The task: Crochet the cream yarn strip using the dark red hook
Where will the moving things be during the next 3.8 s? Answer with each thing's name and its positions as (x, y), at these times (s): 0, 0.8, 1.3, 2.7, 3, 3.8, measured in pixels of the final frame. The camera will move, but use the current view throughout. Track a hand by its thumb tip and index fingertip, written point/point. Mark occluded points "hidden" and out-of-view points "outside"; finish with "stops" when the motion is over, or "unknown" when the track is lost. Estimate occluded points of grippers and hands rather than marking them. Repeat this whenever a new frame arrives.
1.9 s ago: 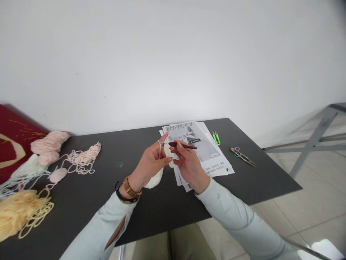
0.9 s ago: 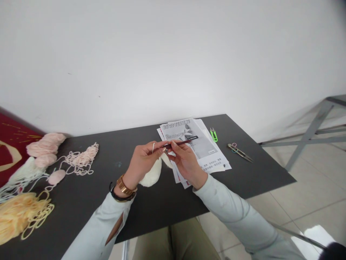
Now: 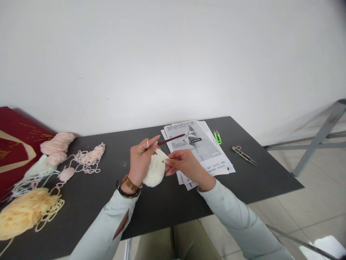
dark red crochet hook: (170, 139) (167, 140) (182, 145) (167, 140) (171, 142) (174, 146)
left hand: (157, 143)/(158, 136) (156, 141)/(157, 136) (167, 150)/(170, 142) (156, 144)/(157, 137) (158, 147)/(161, 139) (160, 148)/(163, 141)
right hand: (163, 160)/(164, 163) (160, 163)/(166, 168) (163, 157)/(162, 152) (165, 166)/(168, 165) (169, 151)/(166, 149) (161, 164)/(164, 169)

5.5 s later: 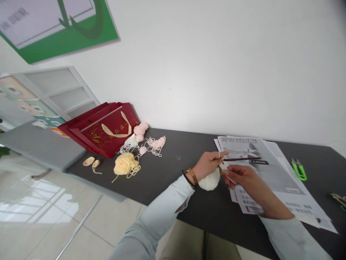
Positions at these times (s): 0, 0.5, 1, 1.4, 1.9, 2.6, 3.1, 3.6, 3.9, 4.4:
dark red crochet hook: (238, 159) (236, 152) (233, 148) (227, 137) (208, 56) (227, 148) (235, 153) (240, 156) (236, 155) (234, 153)
cream crocheted strip: (222, 166) (221, 165) (220, 165) (217, 157) (194, 102) (213, 162) (219, 160) (222, 160) (219, 160) (217, 160)
cream yarn ball: (209, 178) (209, 178) (209, 178) (209, 178) (208, 162) (201, 146) stops
left hand: (225, 159)/(230, 154) (222, 153)/(226, 149) (219, 150)/(221, 144) (215, 144)/(217, 138) (179, 86)/(188, 70) (209, 151)/(219, 145) (219, 153)/(223, 148) (224, 156)/(228, 146) (222, 155)/(227, 146) (222, 153)/(224, 152)
right hand: (222, 171)/(225, 179) (221, 174)/(223, 181) (221, 176)/(226, 185) (210, 188)/(205, 172) (207, 170)/(206, 162) (215, 154)/(208, 148) (217, 153)/(219, 151) (220, 155)/(222, 152) (216, 159)/(217, 160) (216, 160)/(217, 164)

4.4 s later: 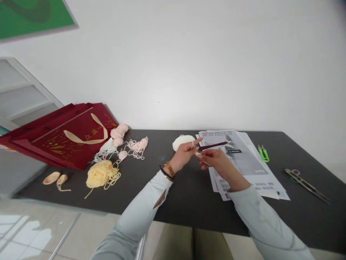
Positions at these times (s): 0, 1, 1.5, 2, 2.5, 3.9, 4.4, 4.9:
dark red crochet hook: (212, 146) (210, 143) (216, 150) (207, 141) (203, 137) (198, 135) (199, 137) (202, 139)
left hand: (202, 147)/(204, 146) (197, 146)/(199, 137) (205, 151)/(207, 142) (197, 146)/(197, 136) (195, 145)/(196, 134) (189, 143)/(191, 132) (190, 144)/(192, 133) (193, 146)/(195, 135)
right hand: (197, 155)/(199, 159) (209, 144)/(202, 148) (200, 159)/(199, 159) (199, 161)/(200, 163) (199, 163)/(200, 164) unknown

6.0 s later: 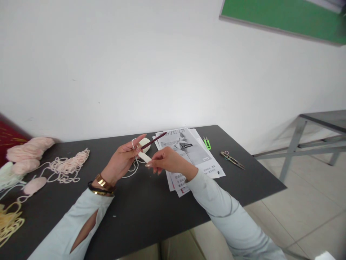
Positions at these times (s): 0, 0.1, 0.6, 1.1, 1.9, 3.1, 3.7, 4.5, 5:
dark red crochet hook: (153, 141) (157, 144) (165, 148) (164, 147) (148, 137) (152, 136) stops
cream crocheted strip: (145, 157) (147, 159) (155, 163) (150, 157) (144, 154) stops
left hand: (143, 149)/(144, 136) (145, 149)/(147, 138) (153, 154)/(155, 144) (153, 154)/(155, 144) (138, 146)/(139, 134) (143, 149)/(146, 136) (142, 149)/(144, 135) stops
right hand: (143, 166)/(152, 171) (145, 166)/(153, 170) (148, 149)/(151, 150) (146, 159)/(148, 160) (154, 163)/(157, 161) (147, 164)/(151, 166) (151, 162)/(148, 159) (149, 162)/(151, 166) (149, 162)/(154, 164)

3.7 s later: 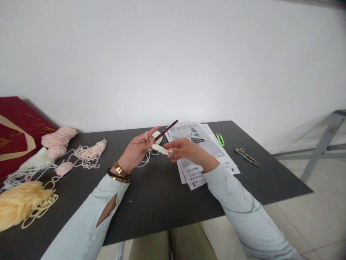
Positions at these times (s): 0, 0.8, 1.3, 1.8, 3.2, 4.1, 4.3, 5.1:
dark red crochet hook: (165, 130) (166, 132) (164, 131) (164, 130) (174, 140) (171, 141) stops
left hand: (156, 140)/(158, 128) (156, 140)/(157, 128) (155, 140)/(156, 128) (154, 140)/(156, 127) (164, 143)/(166, 133) (159, 142)/(159, 144) (159, 141)/(160, 138) (157, 141)/(158, 133)
right hand: (165, 153)/(161, 150) (163, 153)/(164, 157) (163, 153)/(166, 156) (165, 156)/(168, 157) (161, 151)/(163, 156) (161, 159)/(165, 161) (163, 160)/(165, 161) (164, 162)/(167, 164)

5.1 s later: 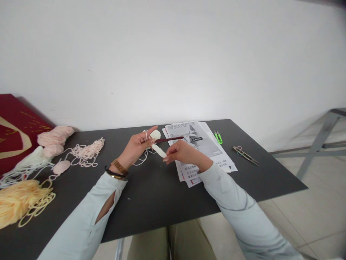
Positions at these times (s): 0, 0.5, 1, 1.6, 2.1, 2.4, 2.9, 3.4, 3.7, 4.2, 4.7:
dark red crochet hook: (169, 139) (174, 138) (176, 136) stops
cream crocheted strip: (159, 150) (166, 151) (167, 147) (165, 150) (166, 149) (166, 150) (165, 151) (166, 153) (161, 152) stops
left hand: (156, 139)/(157, 131) (164, 144)/(162, 145) (165, 144)/(163, 128) (163, 143)/(160, 127) (163, 143)/(159, 127) (163, 143)/(161, 129) (163, 144)/(160, 127) (164, 144)/(161, 127) (163, 144)/(162, 129) (163, 144)/(157, 124) (162, 142)/(156, 123)
right hand: (163, 160)/(166, 162) (166, 137)/(167, 139) (171, 133)/(171, 136) (171, 134)/(170, 135) (172, 133)/(170, 135) (172, 133)/(171, 135) (169, 136)/(167, 136) (170, 135)/(168, 137) (169, 135)/(168, 137) (172, 134)/(171, 135) (172, 133)/(171, 133)

